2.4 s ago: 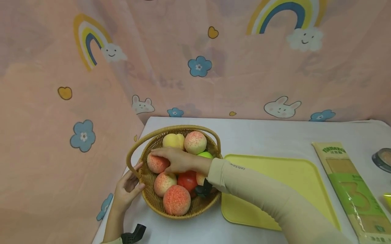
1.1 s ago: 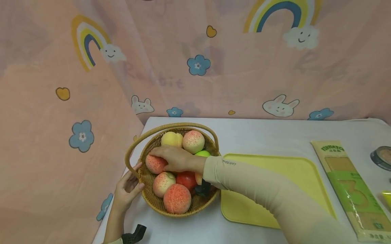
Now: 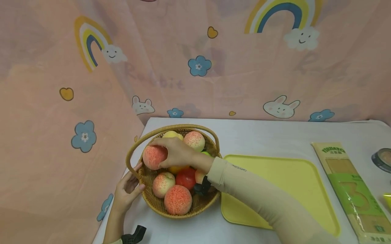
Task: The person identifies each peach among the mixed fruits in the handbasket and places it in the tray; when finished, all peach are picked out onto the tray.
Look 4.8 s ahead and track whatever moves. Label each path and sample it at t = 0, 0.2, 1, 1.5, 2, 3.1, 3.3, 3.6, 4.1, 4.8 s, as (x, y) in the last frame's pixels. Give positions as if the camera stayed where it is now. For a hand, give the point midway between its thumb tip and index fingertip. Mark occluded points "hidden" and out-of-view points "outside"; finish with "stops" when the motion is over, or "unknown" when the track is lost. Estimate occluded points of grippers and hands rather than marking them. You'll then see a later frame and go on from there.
small pink speckled peach: (155, 157) (158, 156) (173, 161) (219, 161) (246, 160) (242, 154) stops
right hand: (160, 156) (161, 155) (178, 159) (222, 159) (251, 158) (251, 155) (248, 154) (239, 159) (214, 163) (174, 143)

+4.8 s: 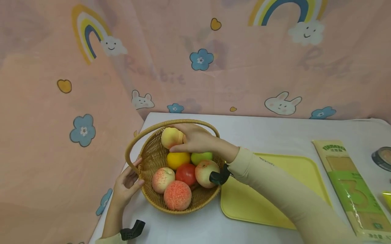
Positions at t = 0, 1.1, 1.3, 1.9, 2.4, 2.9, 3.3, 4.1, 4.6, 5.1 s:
yellow peach with red blush: (172, 138) (170, 139) (169, 139) (169, 140) (167, 140) (158, 140) (162, 148) (231, 160) (270, 156) (271, 162)
right hand: (174, 139) (170, 138) (171, 139) (170, 140) (167, 141) (160, 141) (167, 147) (239, 159) (278, 155) (279, 159)

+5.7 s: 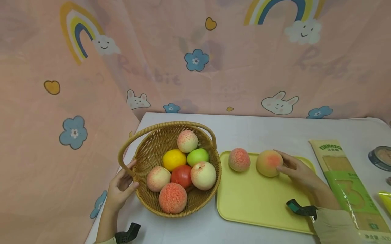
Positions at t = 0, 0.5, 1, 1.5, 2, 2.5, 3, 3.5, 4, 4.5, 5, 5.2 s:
oval pink and cream peach: (158, 179) (158, 179) (158, 179) (158, 179) (158, 179) (158, 179) (158, 179) (157, 179) (156, 180) (152, 173) (155, 167) (161, 164)
right hand: (279, 158) (281, 157) (270, 156) (223, 165) (178, 164) (157, 166) (154, 173) (156, 177) (158, 179) (155, 173) (158, 165) (165, 163)

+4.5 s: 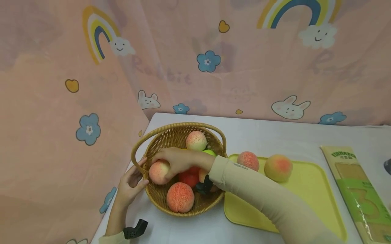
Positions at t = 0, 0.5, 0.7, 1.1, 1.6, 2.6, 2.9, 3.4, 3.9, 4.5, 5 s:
oval pink and cream peach: (161, 171) (165, 166) (170, 163) (190, 165) (234, 167) (310, 167) (312, 169) (311, 170) (315, 172) (318, 174) (320, 175)
right hand: (164, 171) (168, 164) (174, 162) (196, 163) (242, 165) (319, 166) (320, 166) (318, 167) (320, 168) (319, 169) (323, 167)

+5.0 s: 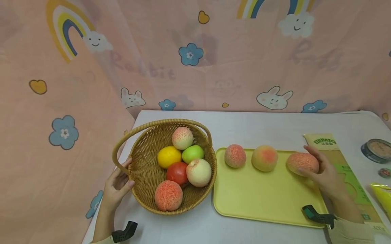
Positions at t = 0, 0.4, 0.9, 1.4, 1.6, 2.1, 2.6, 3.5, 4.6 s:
large red speckled peach: (169, 195) (169, 195) (169, 195) (169, 195) (169, 195) (169, 195) (168, 195) (168, 195) (190, 176)
right hand: (306, 156) (310, 153) (272, 159) (213, 178) (190, 185) (168, 186) (169, 188) (172, 193) (193, 174)

